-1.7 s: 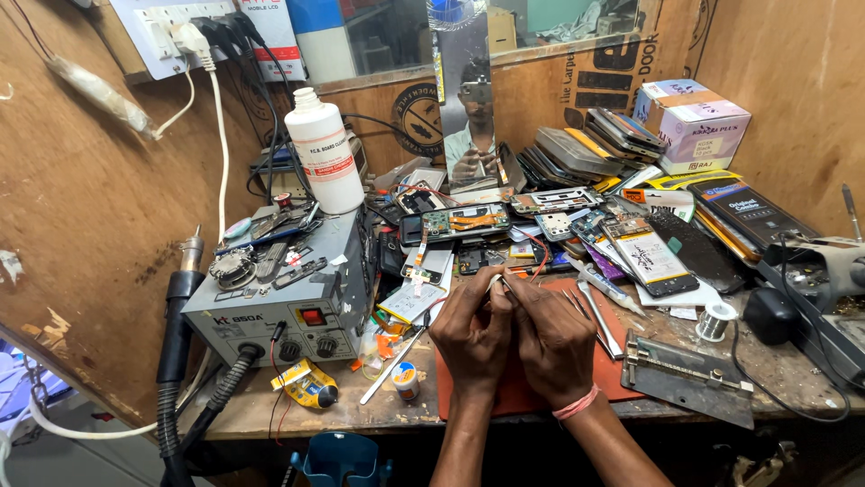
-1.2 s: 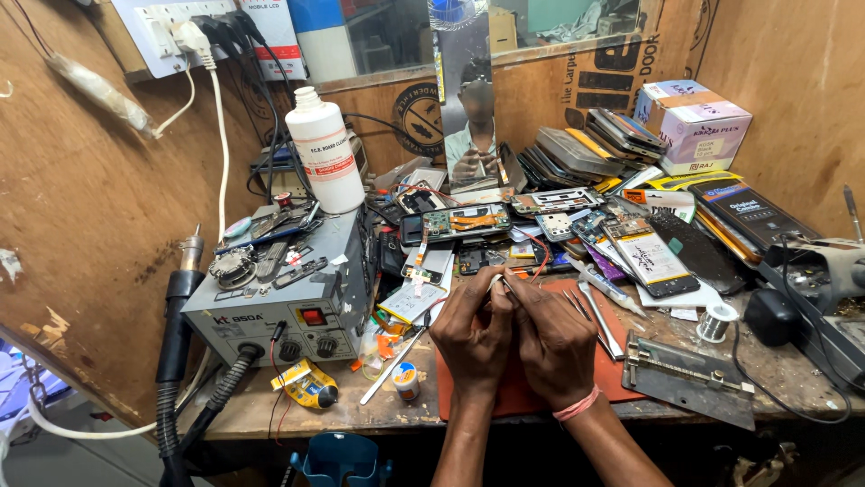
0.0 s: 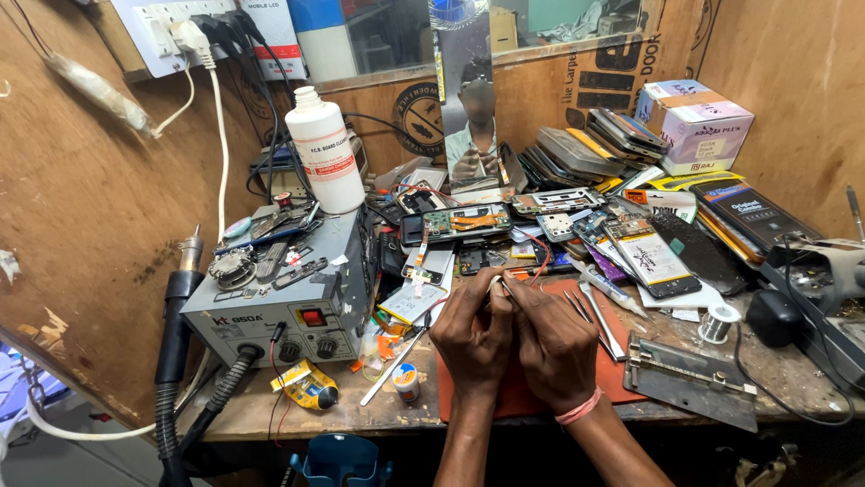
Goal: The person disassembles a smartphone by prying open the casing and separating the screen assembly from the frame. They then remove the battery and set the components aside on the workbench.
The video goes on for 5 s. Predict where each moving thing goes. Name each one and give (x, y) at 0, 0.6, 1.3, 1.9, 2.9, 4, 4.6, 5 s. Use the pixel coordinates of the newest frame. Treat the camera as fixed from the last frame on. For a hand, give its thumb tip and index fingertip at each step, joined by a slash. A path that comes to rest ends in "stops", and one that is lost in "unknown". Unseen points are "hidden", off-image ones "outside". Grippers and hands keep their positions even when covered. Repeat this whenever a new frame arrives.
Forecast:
white-edged smartphone frame with black face: (495, 284) (497, 283) (500, 301) (515, 251) (505, 273) (490, 284) (492, 285) (490, 266)
red-backed phone screen assembly: (514, 292) (516, 292) (544, 301) (563, 253) (541, 289) (531, 297) (534, 305) (533, 282)
left hand: (500, 286)/(495, 265) (501, 286)/(497, 267) (502, 293)/(507, 259) (512, 283)/(471, 257) (501, 293)/(478, 271) (483, 292)/(474, 287) (491, 298)/(485, 293) (490, 283)/(485, 276)
right hand: (518, 303)/(510, 273) (518, 304)/(512, 273) (535, 308)/(535, 261) (540, 278)/(537, 282) (534, 295)/(572, 264) (522, 313)/(510, 287) (537, 302)/(551, 282) (526, 292)/(573, 266)

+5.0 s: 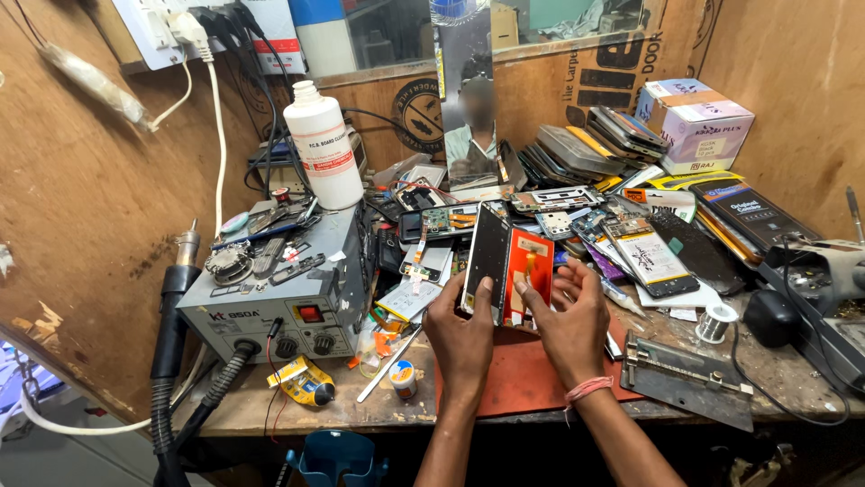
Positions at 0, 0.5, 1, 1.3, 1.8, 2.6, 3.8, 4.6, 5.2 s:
white-edged smartphone frame with black face: (487, 262) (489, 260) (498, 267) (502, 269) (510, 269) (502, 270) (504, 266) (495, 258) (513, 276)
red-backed phone screen assembly: (530, 279) (547, 274) (551, 278) (552, 278) (556, 278) (547, 278) (543, 266) (539, 268) (553, 271)
left hand: (487, 279)/(482, 273) (483, 274)/(481, 269) (500, 284)/(499, 283) (499, 283)/(508, 281) (499, 283)/(510, 282) (497, 285)/(508, 280) (492, 279)/(510, 280) (502, 287)/(493, 275) (517, 290)/(471, 251)
right hand: (522, 289)/(570, 263) (540, 287)/(535, 272) (544, 288)/(537, 273) (546, 290)/(534, 272) (547, 291)/(532, 274) (544, 288)/(534, 268) (554, 289)/(539, 271) (525, 296)/(531, 266) (532, 290)/(532, 279)

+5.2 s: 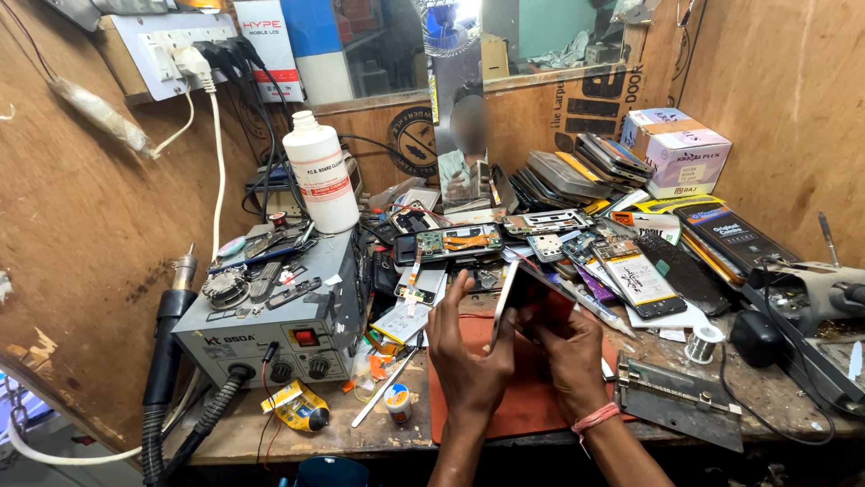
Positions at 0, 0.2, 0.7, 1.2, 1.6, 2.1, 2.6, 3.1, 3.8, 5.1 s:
white-edged smartphone frame with black face: (506, 300) (491, 306) (450, 301) (452, 329) (459, 332) (463, 333) stops
red-backed phone screen assembly: (545, 295) (526, 303) (488, 294) (484, 299) (485, 304) (489, 309) stops
left hand: (510, 314)/(464, 276) (505, 306)/(488, 275) (475, 295)/(469, 286) (470, 298)/(456, 290) (453, 291)/(455, 289) (463, 293)/(472, 309) (468, 292)/(469, 301) (469, 295)/(473, 309) stops
right hand: (525, 314)/(525, 303) (513, 320)/(513, 304) (629, 320)/(637, 309) (674, 337)/(677, 330) (664, 340)/(680, 333) (672, 339)/(673, 331) (677, 344)/(686, 337) (659, 338)/(672, 336) (653, 339)/(661, 331) (668, 344)/(674, 343)

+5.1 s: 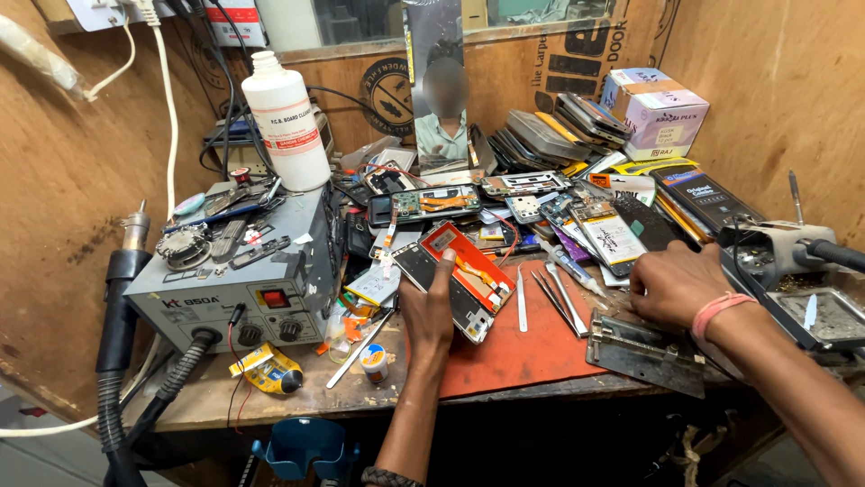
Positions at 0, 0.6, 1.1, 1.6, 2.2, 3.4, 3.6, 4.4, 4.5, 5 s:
red-backed phone screen assembly: (468, 269) (467, 269) (467, 266) (467, 267) (468, 271) (482, 261) stops
left hand: (447, 253)/(451, 269) (447, 253)/(444, 255) (449, 253)/(452, 268) (449, 254)/(447, 260) (451, 254)/(444, 258) (445, 261)/(445, 250) (443, 257)/(449, 249) (454, 264)/(458, 258) stops
right hand: (639, 302)/(644, 301) (639, 312)/(628, 293) (633, 317)/(628, 298) (625, 299)/(638, 294) (635, 318)/(641, 303) (560, 265)/(540, 275) (542, 270)/(524, 271) (495, 260)/(487, 253) (485, 256)/(478, 250) (482, 241)/(477, 224)

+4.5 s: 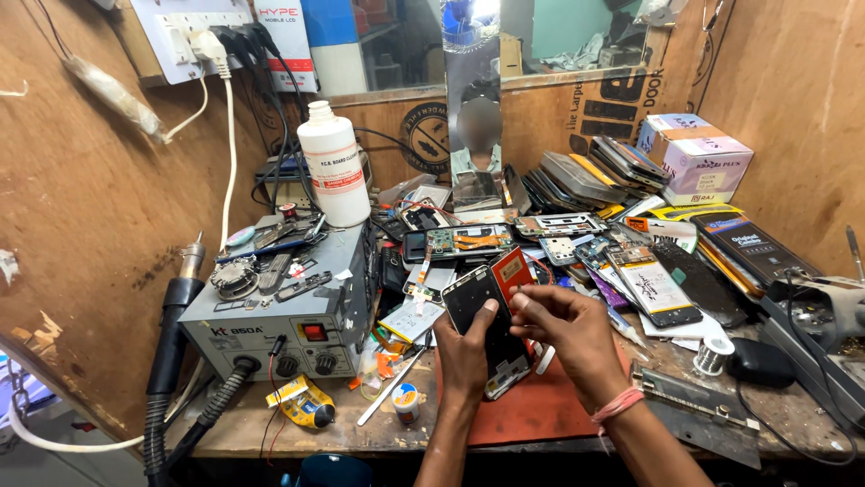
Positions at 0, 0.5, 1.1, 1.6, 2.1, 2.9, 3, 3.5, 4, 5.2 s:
red-backed phone screen assembly: (520, 298) (522, 301) (518, 295) (516, 276) (517, 274) (522, 299) (523, 305) (543, 321) stops
left hand: (491, 304)/(494, 296) (495, 305)/(496, 295) (496, 307)/(499, 302) (494, 306)/(499, 297) (494, 306)/(500, 297) (501, 306)/(502, 296) (507, 305)/(504, 293) (505, 297)/(510, 298) (503, 296)/(514, 302) (503, 303)/(480, 263)
right hand: (522, 299)/(515, 292) (520, 284)/(514, 267) (508, 278)/(504, 266) (506, 284)/(501, 272) (505, 293)/(505, 280) (514, 281)/(512, 265) (528, 261)/(527, 234) (516, 235)/(517, 231) (528, 236)/(529, 232) (529, 239)/(530, 237)

